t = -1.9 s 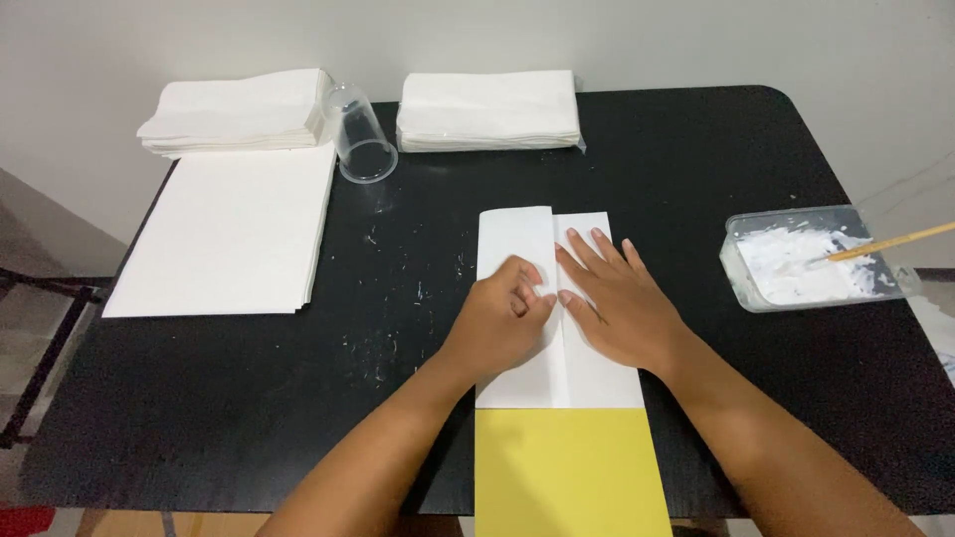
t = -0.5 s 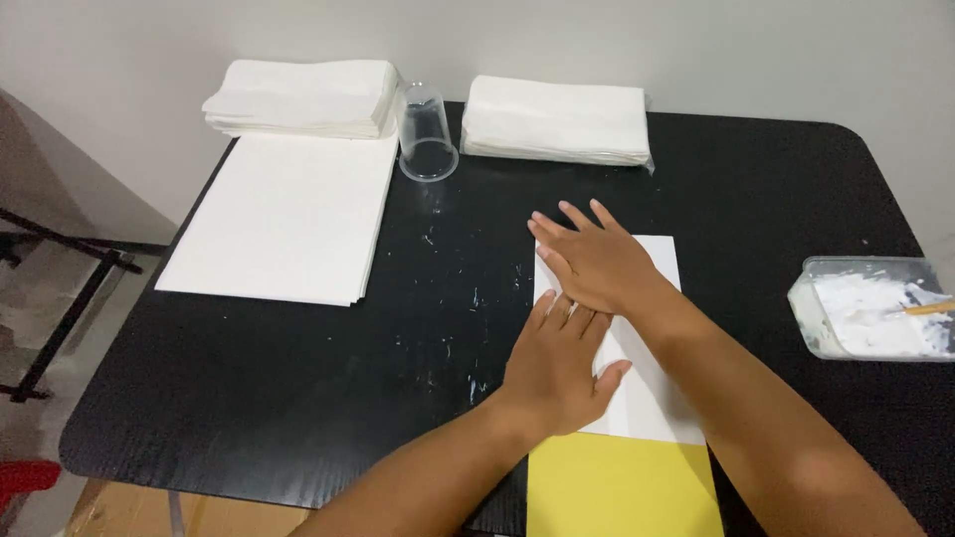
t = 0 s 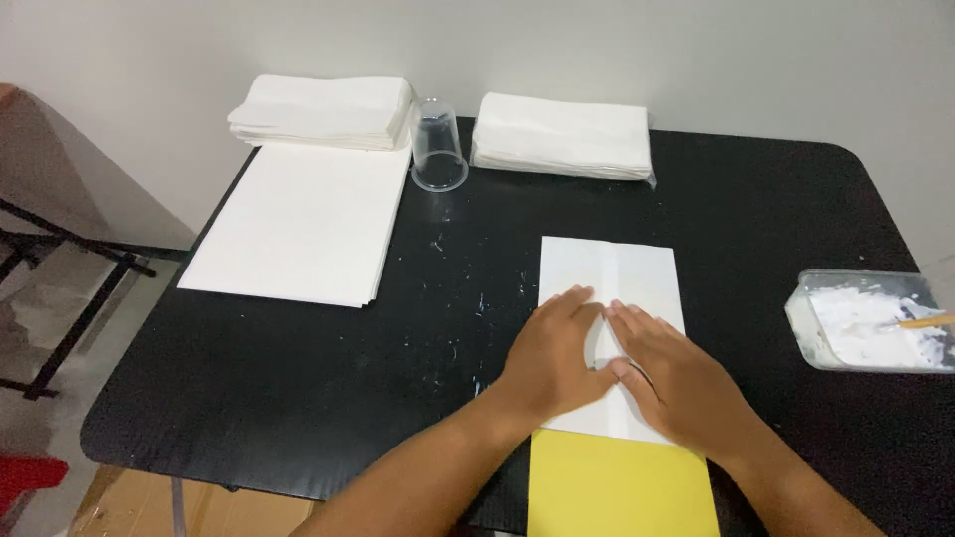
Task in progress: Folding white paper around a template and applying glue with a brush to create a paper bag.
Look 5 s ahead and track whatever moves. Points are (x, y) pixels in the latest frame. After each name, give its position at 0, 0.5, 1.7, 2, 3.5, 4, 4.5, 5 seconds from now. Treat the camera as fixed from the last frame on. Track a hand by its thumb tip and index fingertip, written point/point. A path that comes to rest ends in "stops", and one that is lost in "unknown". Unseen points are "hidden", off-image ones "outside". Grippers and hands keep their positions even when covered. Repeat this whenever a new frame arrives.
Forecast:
white paper sheet with folded flaps: (610, 331) (604, 330) (598, 327) (600, 329) (639, 346) (645, 351) (646, 349) (618, 346)
long wooden glue brush: (933, 321) (933, 321) (933, 321) (933, 321) (933, 321) (933, 321) outside outside
left hand: (615, 362)/(602, 305) (600, 305)/(577, 251) (591, 286)/(566, 246) (625, 301)/(622, 261) (645, 413)/(621, 334) (697, 439)/(662, 352) (676, 412)/(691, 357) (580, 388)/(536, 344)
right hand: (615, 371)/(608, 316) (597, 378)/(604, 316) (620, 363)/(604, 319) (621, 363)/(605, 319) outside/(950, 291) outside outside outside

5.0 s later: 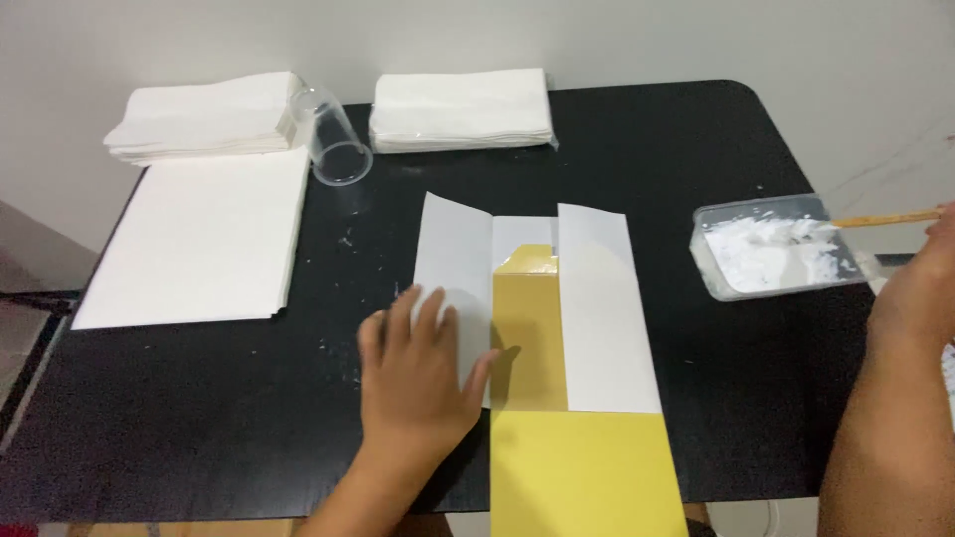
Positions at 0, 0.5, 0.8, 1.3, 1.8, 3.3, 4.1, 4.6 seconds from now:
long wooden glue brush: (907, 216) (873, 215) (475, 192) (307, 236) (319, 250) (332, 240) (324, 224) (321, 227)
left hand: (494, 355)/(448, 320) (547, 426)/(506, 354) (554, 424)/(514, 361) (500, 431)/(486, 378) (509, 429)/(494, 386) (512, 429)/(494, 386) (512, 427)/(488, 374) (512, 430)/(488, 375)
right hand: (945, 217)/(929, 205) (930, 228)/(915, 229) (653, 150)/(645, 136) (440, 257)/(433, 253) (425, 287)/(420, 285) (429, 280)/(434, 278) (432, 251)/(444, 248) (450, 249)/(449, 241)

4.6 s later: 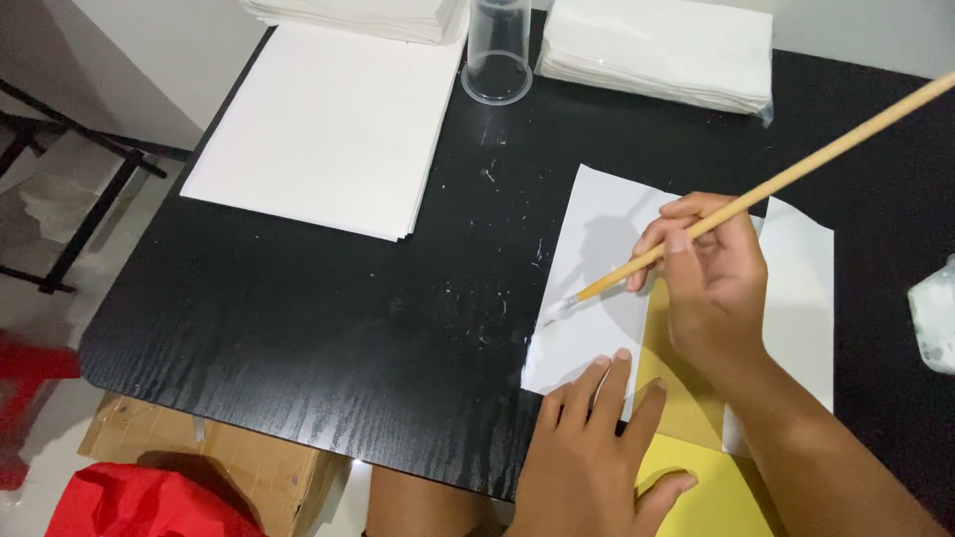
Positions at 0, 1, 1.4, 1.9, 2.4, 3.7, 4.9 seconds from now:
long wooden glue brush: (754, 195) (747, 184) (740, 173) (752, 198) (751, 186) (776, 183) (762, 168)
right hand: (668, 229)/(668, 219) (676, 210)/(683, 206) (668, 201)/(680, 204) (674, 219)/(683, 210) (666, 213)/(673, 200) (694, 195)/(706, 187) (688, 187)/(700, 188)

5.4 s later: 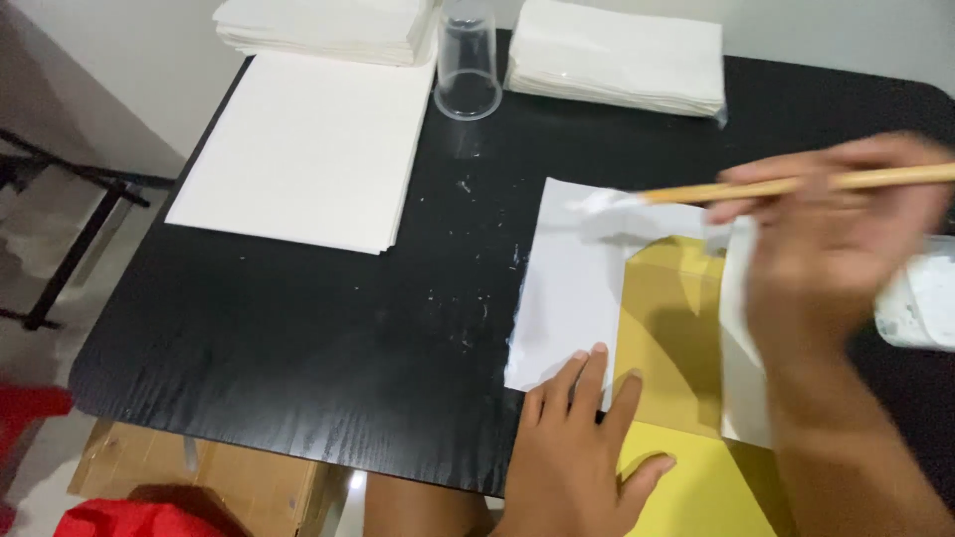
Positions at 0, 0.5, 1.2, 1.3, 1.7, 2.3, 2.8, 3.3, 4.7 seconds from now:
long wooden glue brush: (813, 183) outside outside outside (747, 102) (648, 95) (626, 99) (612, 108) (688, 80)
right hand: (815, 160)/(846, 160) outside outside outside (689, 118)/(699, 96) (604, 122)/(601, 103) (582, 130)/(589, 119) (572, 135)/(588, 132) (627, 104)/(637, 100)

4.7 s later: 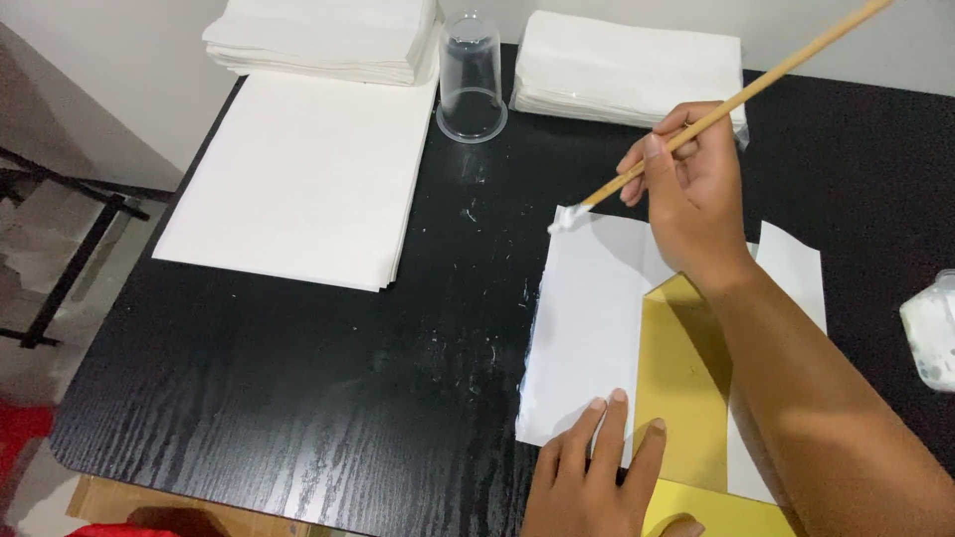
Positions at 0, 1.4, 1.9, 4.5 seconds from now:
long wooden glue brush: (721, 112) (754, 102) (739, 106) hidden
right hand: (650, 137)/(662, 132) (667, 119)/(682, 128) (658, 128)/(674, 134) unknown

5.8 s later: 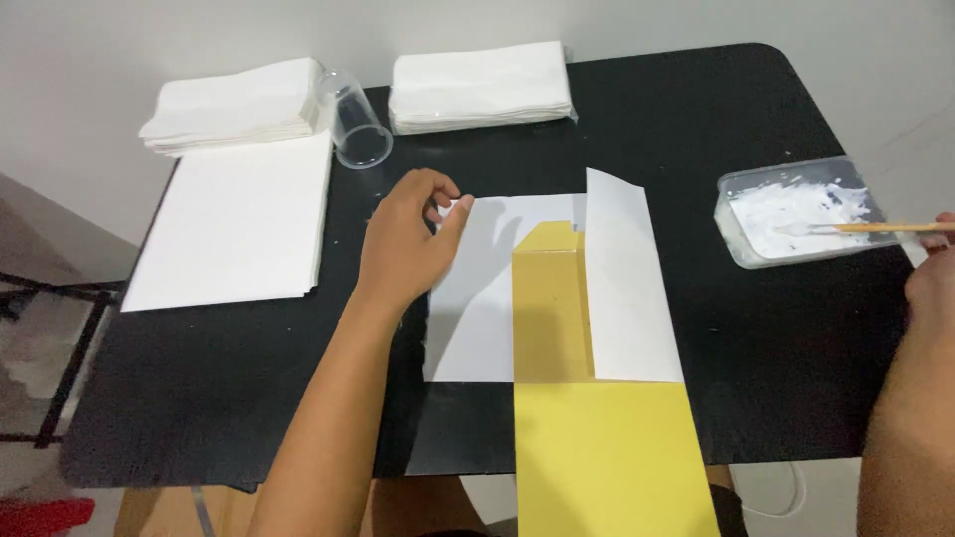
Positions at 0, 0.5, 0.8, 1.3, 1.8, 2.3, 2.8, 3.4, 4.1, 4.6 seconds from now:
white paper sheet with folded flaps: (551, 283) (548, 278) (544, 285) (544, 290) (544, 292) (546, 290) (543, 287) (547, 287) (573, 285) (586, 285)
left hand: (463, 203)/(454, 202) (445, 199)/(440, 199) (440, 205)/(429, 200) (484, 240)/(473, 216) (487, 205)/(480, 194) (471, 212)/(458, 192) (475, 261)/(425, 219) (477, 304)/(420, 261) (530, 378)/(481, 314) (549, 389)/(556, 355)
right hand: outside/(945, 213) outside (655, 205)/(653, 162) (564, 253)/(579, 200) (560, 255)/(577, 202) (563, 256)/(578, 203) (563, 254)/(579, 202) (563, 253)/(581, 203) (589, 241)/(579, 199) (599, 237)/(593, 193)

